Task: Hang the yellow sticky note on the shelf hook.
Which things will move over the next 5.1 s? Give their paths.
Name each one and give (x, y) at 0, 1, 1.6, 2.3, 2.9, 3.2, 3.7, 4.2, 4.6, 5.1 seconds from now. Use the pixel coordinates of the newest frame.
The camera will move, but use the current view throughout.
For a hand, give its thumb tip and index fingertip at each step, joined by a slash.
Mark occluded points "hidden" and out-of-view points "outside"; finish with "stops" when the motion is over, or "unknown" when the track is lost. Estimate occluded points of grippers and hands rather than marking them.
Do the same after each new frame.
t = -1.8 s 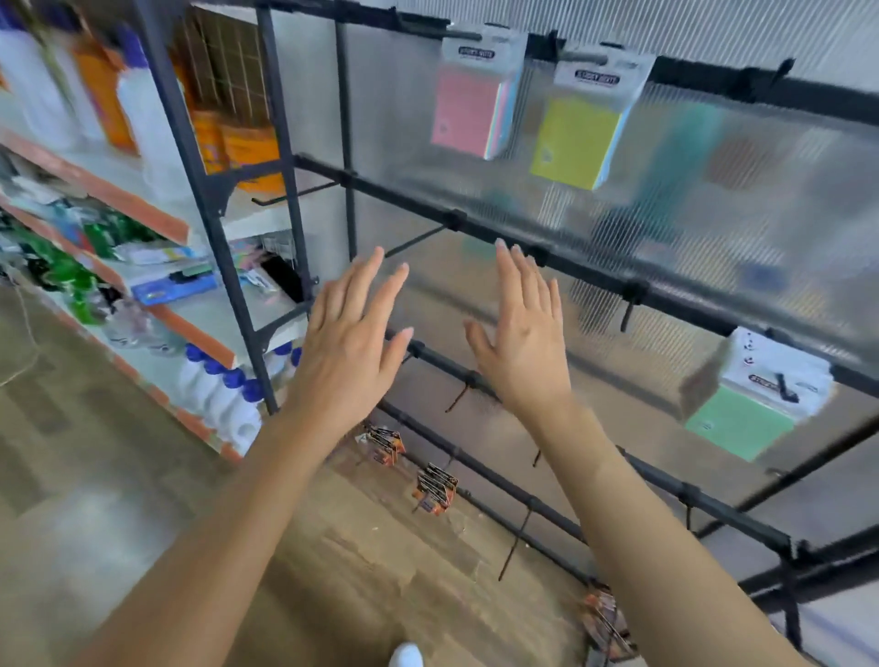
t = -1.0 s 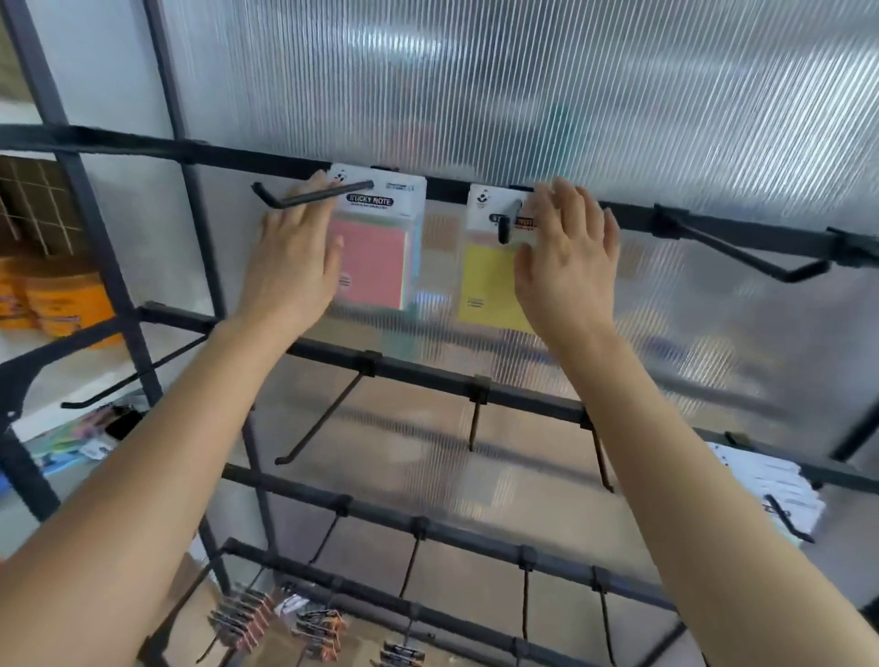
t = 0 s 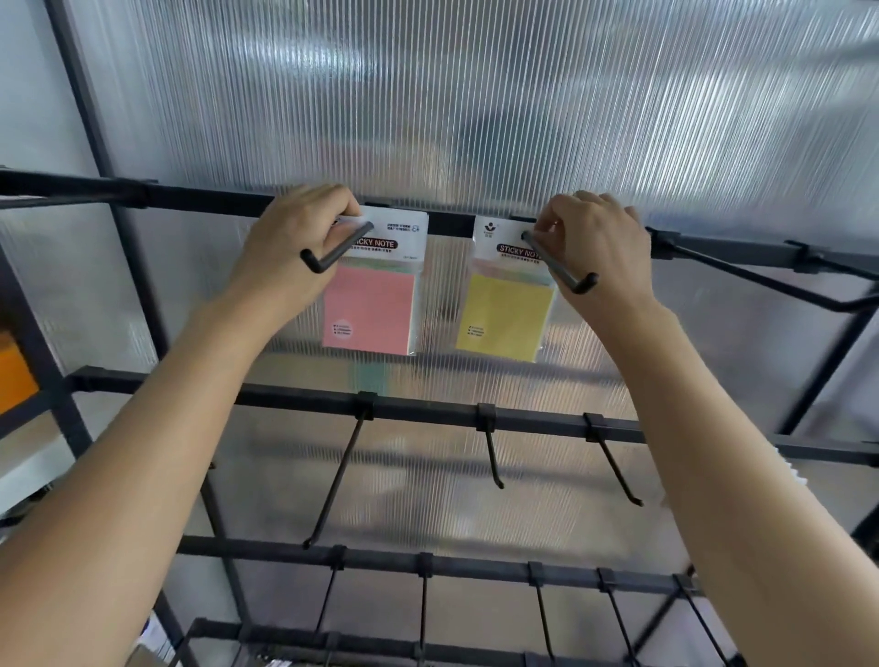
pink sticky note pack: (374, 283) (332, 341) (404, 511) outside outside outside outside outside outside outside
yellow sticky note pack: (508, 292) (551, 356) (560, 541) outside outside outside outside outside outside outside
left hand: (357, 212)/(346, 226) (298, 240)/(298, 251) (385, 425)/(375, 434) (709, 642)/(683, 641) outside outside outside outside outside outside
right hand: (536, 220)/(544, 216) (651, 263)/(619, 259) (640, 475)/(616, 477) outside outside outside outside outside outside outside

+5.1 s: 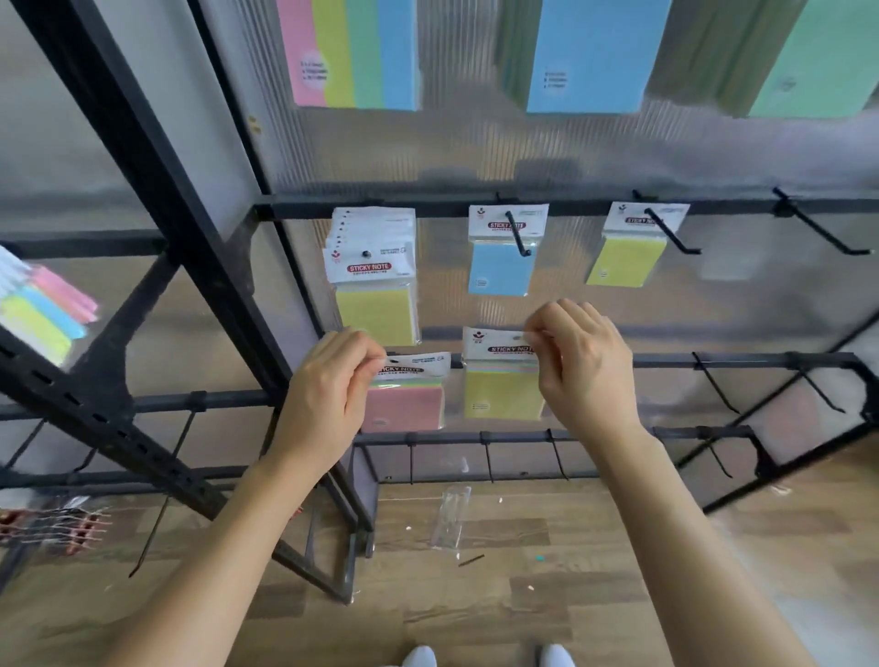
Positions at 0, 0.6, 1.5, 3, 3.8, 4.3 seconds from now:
pink sticky note pack: (405, 393) (615, 360) (624, 324) (653, 310) outside outside
yellow sticky note pack: (503, 374) (674, 328) (658, 289) (630, 249) stops
left hand: (375, 352)/(375, 366) (565, 323)/(553, 341) (576, 292)/(574, 305) (605, 277)/(595, 293) (851, 259)/(814, 276) outside
right hand: (542, 324)/(537, 338) (726, 278)/(721, 289) (703, 241)/(700, 246) (690, 239)/(702, 193) outside outside

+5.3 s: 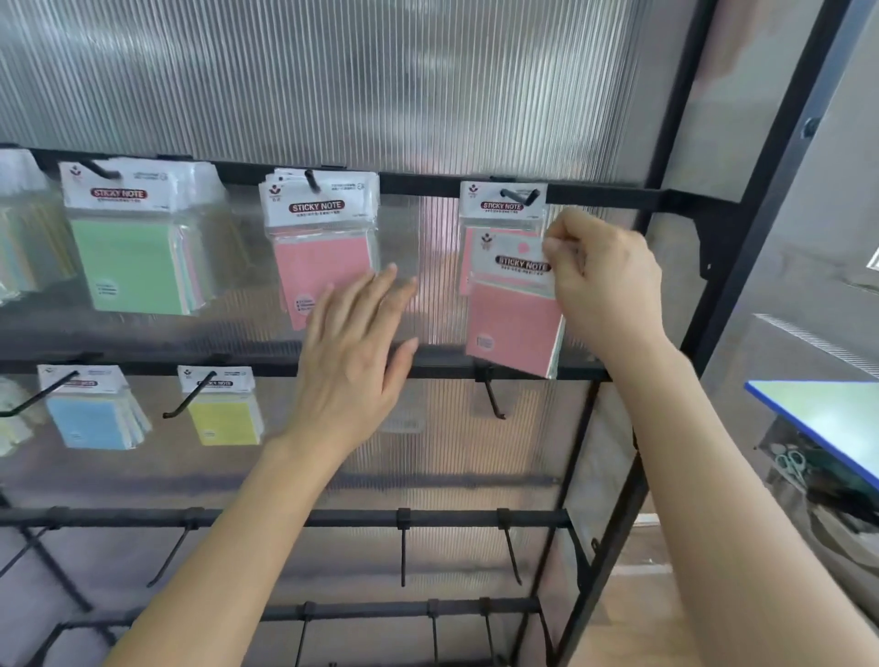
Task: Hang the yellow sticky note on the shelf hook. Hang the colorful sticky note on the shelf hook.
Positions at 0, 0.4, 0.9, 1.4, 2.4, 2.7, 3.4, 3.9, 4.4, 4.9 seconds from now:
pink sticky note pack: (515, 305) (517, 255) (504, 249) (499, 242) (464, 266) hidden hidden hidden hidden hidden
left hand: (411, 331)/(402, 280) (429, 328)/(422, 280) (440, 341)/(436, 294) (436, 337)/(436, 291) (214, 526)/(207, 464) outside outside outside outside outside
right hand: (558, 237)/(549, 245) (569, 183)/(553, 192) (552, 192)/(546, 202) (531, 182)/(546, 180) (316, 487)/(294, 427) (104, 591)/(67, 523) outside outside outside outside

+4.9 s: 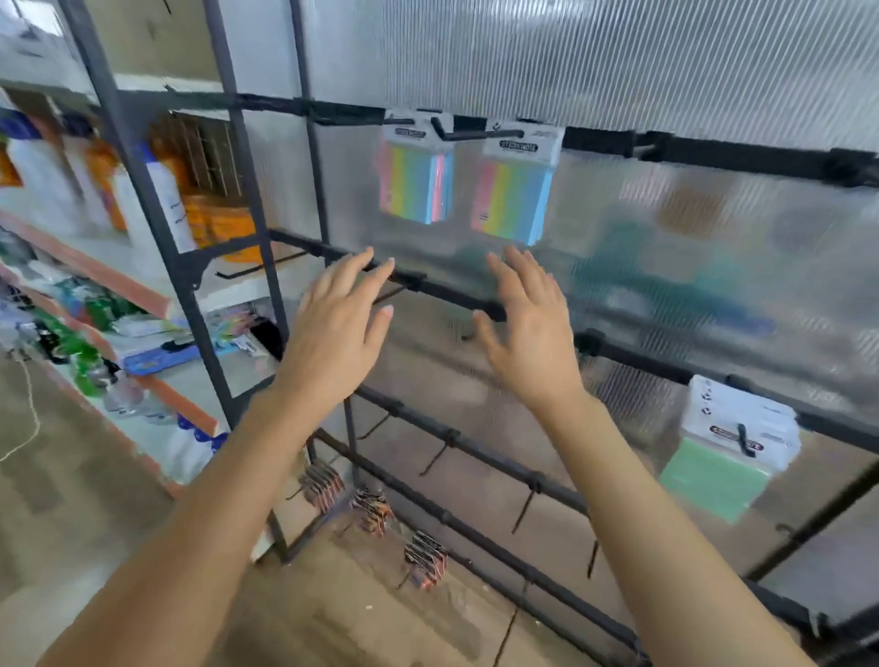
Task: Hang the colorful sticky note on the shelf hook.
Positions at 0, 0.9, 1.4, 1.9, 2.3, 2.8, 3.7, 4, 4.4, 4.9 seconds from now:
rainbow striped sticky note pack: (409, 168) (416, 172) (418, 173) (393, 174) (338, 183) (343, 236) outside outside outside outside
rainbow striped sticky note pack: (515, 184) (515, 189) (523, 189) (507, 194) (461, 205) (450, 271) outside hidden hidden hidden
left hand: (386, 302)/(386, 257) (397, 126)/(403, 111) (403, 113)/(403, 116) (363, 121)/(375, 118) (311, 106)/(323, 103) (321, 160)/(322, 168) (777, 618)/(781, 628) outside outside outside
right hand: (481, 316)/(492, 264) (548, 143)/(550, 128) (547, 115)/(552, 121) (526, 113)/(530, 120) (488, 115)/(483, 123) (485, 195)/(481, 197) outside unknown

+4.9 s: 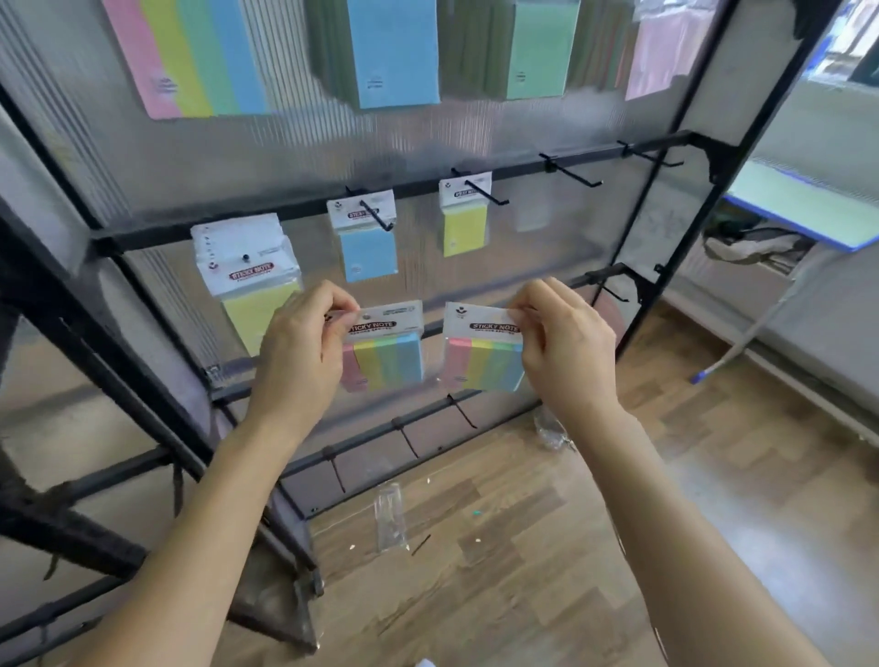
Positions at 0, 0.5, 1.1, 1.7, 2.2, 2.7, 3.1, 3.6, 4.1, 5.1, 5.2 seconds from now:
rainbow striped sticky note pack: (382, 348) (391, 317) (463, 282) (502, 271) (507, 276) (511, 272) (522, 263) (539, 264) (548, 236) (525, 218) (519, 212)
rainbow striped sticky note pack: (483, 348) (574, 194) (765, 95) (760, 119) (737, 129) (698, 134) (670, 130) (702, 118) (702, 118) (702, 118) hidden
left hand: (347, 311)/(353, 316) (385, 259)/(389, 263) (486, 225)/(491, 231) (535, 216)/(536, 223) (548, 216)/(542, 227) (549, 214)/(543, 223) (566, 195)/(556, 210) (573, 206)/(578, 210) (590, 178)/(588, 183) (560, 171)/(559, 171) (555, 166)/(552, 169)
right hand: (529, 312)/(520, 316) (537, 228)/(530, 235) (581, 182)/(582, 190) (619, 185)/(616, 191) (605, 177)/(602, 182) (576, 161)/(573, 166) (561, 161)/(570, 162) (575, 198)/(573, 160) (594, 225)/(588, 185) (595, 218)/(589, 180) (595, 216)/(588, 179)

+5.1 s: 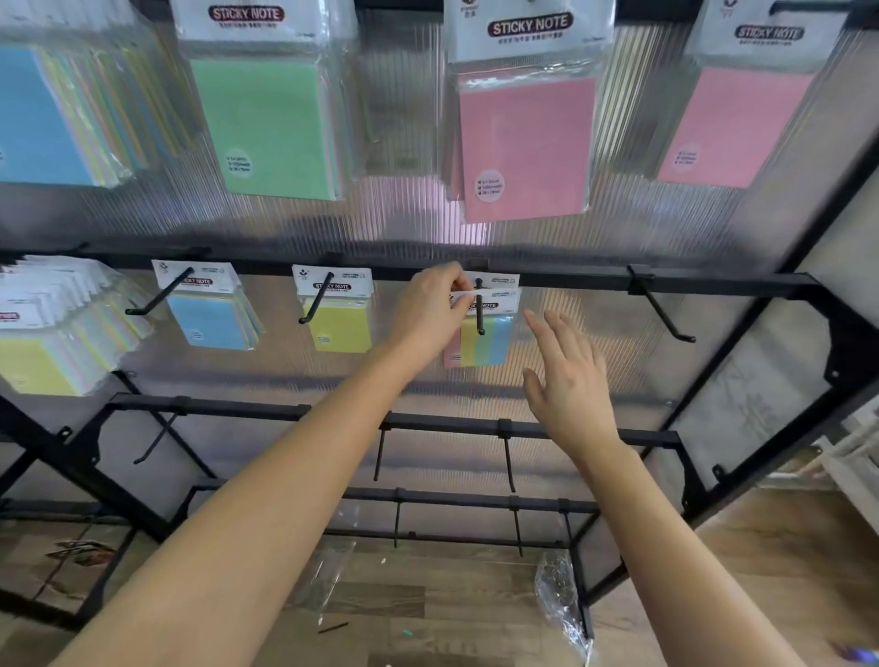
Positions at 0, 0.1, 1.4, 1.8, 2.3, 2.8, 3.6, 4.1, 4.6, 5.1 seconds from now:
rainbow striped sticky note pack: (482, 330) (479, 321) (498, 319) (498, 319) hidden hidden hidden hidden hidden hidden
left hand: (472, 291)/(469, 292) (471, 281)/(466, 285) (167, 447)/(151, 382) outside outside outside outside outside outside outside
right hand: (531, 372)/(532, 314) (532, 370)/(533, 313) (291, 462)/(275, 393) (15, 547)/outside outside outside outside outside outside outside

